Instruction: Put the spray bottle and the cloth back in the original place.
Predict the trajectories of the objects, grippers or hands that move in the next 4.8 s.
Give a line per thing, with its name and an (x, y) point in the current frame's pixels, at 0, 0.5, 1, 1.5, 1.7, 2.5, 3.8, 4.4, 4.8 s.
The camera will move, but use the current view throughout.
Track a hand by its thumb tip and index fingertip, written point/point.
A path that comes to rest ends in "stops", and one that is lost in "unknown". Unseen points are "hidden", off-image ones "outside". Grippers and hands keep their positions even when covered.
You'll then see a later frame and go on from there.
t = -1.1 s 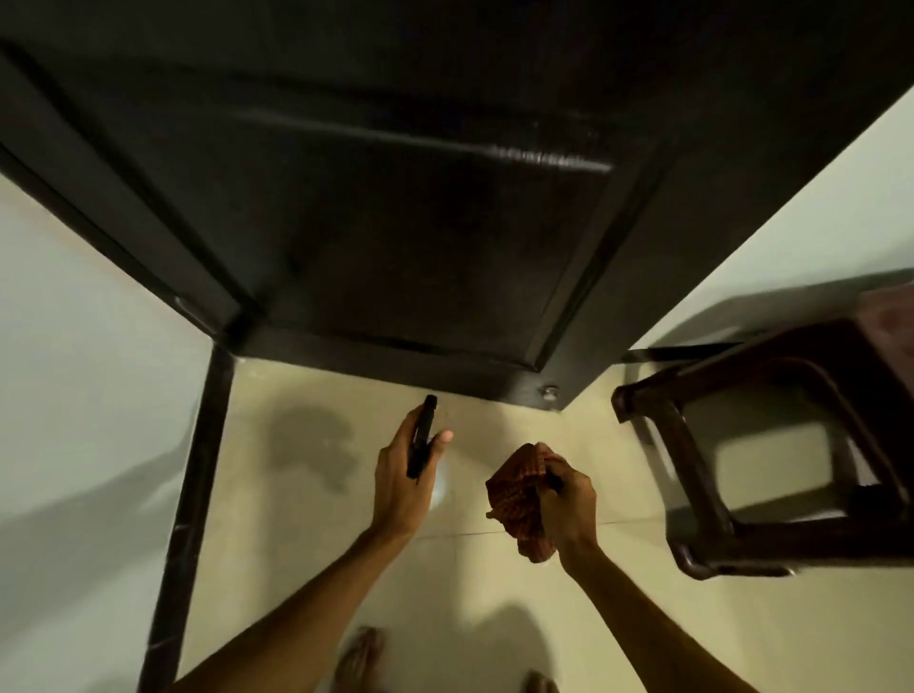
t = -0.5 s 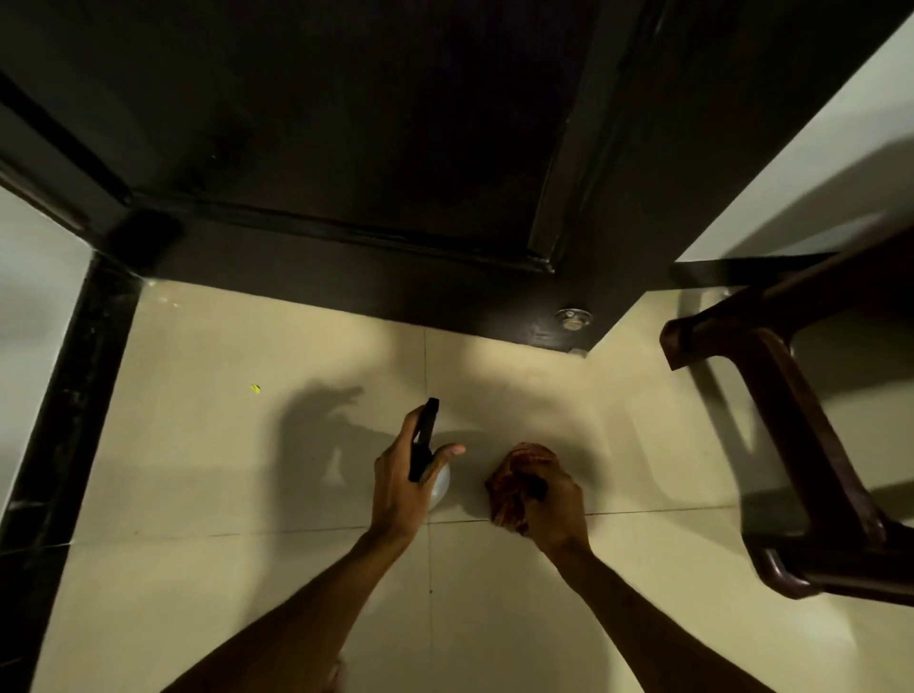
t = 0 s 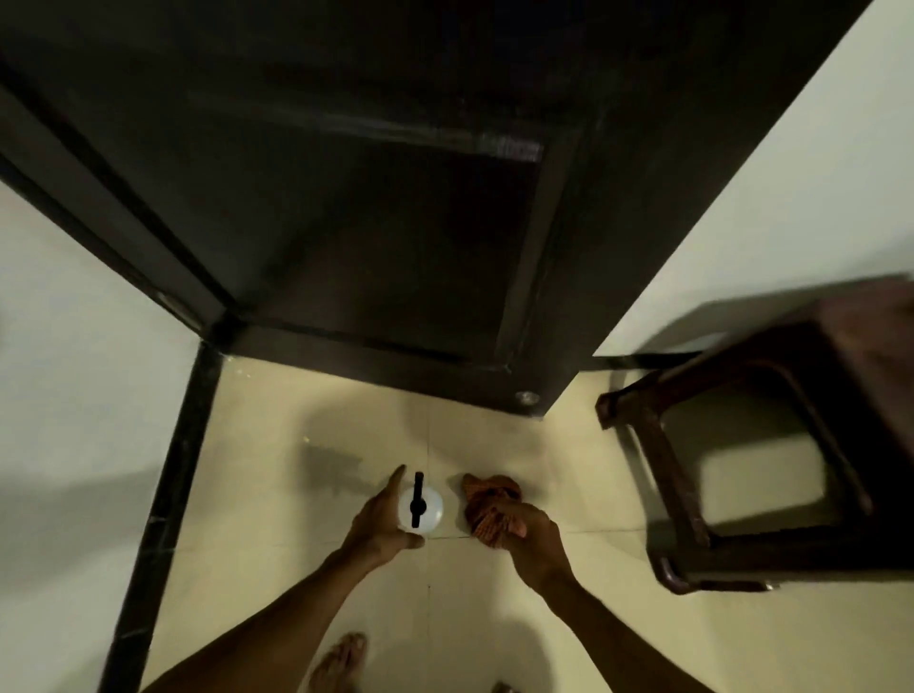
dark wooden door with silver knob: (400, 193) (400, 193) outside outside outside outside (373, 260) stops
right hand: (507, 537)/(490, 519) outside unknown

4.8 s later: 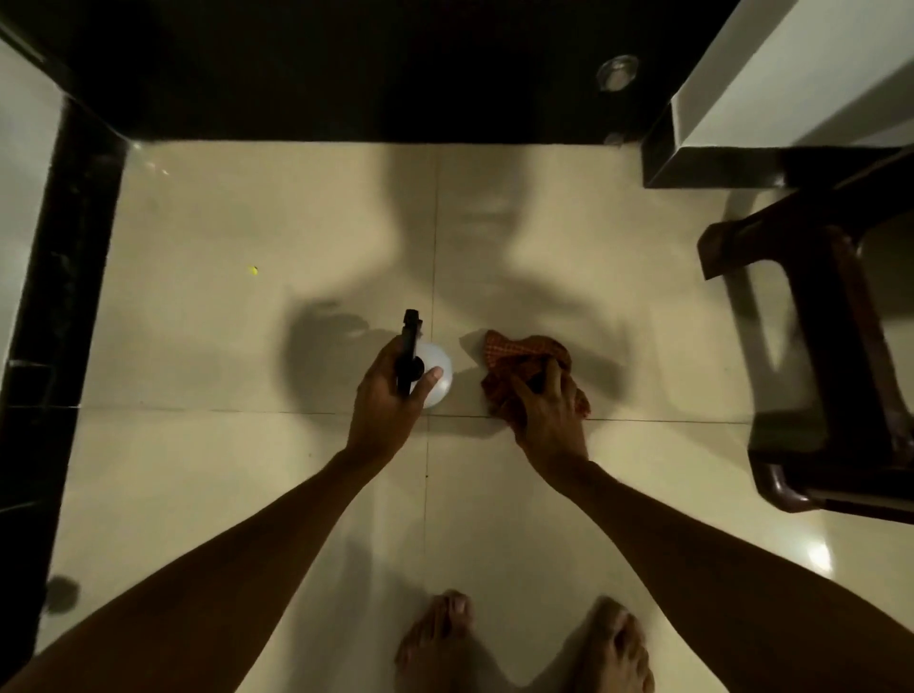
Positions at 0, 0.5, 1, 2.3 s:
red checkered cloth: (528, 374) (872, 316) hidden hidden
left hand: (439, 376)/(416, 341) (561, 343)/(524, 278) unknown
right hand: (513, 421)/(511, 373) (866, 341)/(855, 260) unknown

